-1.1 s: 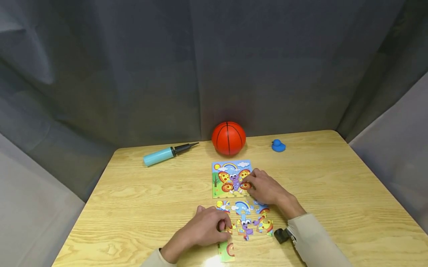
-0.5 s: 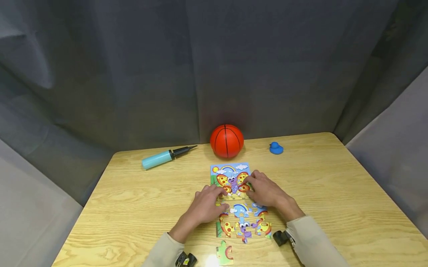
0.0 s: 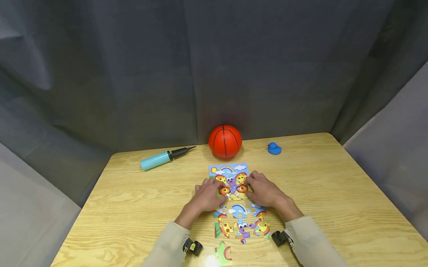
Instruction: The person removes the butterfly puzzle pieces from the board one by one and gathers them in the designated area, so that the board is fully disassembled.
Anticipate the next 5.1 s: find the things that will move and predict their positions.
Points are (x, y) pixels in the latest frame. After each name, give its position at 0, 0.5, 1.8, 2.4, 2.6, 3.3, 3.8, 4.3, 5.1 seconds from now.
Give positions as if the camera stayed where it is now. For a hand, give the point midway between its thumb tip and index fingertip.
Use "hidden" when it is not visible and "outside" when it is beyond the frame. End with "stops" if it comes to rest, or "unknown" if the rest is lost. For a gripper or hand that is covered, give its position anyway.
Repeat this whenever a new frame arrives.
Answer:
puzzle piece with purple butterfly body: (231, 194) (232, 194) (238, 211) (244, 238) (246, 245) (244, 252) stops
left hand: (232, 190) (232, 191) (239, 207) (246, 234) (245, 242) (245, 230) (242, 206) (241, 191) (244, 188)

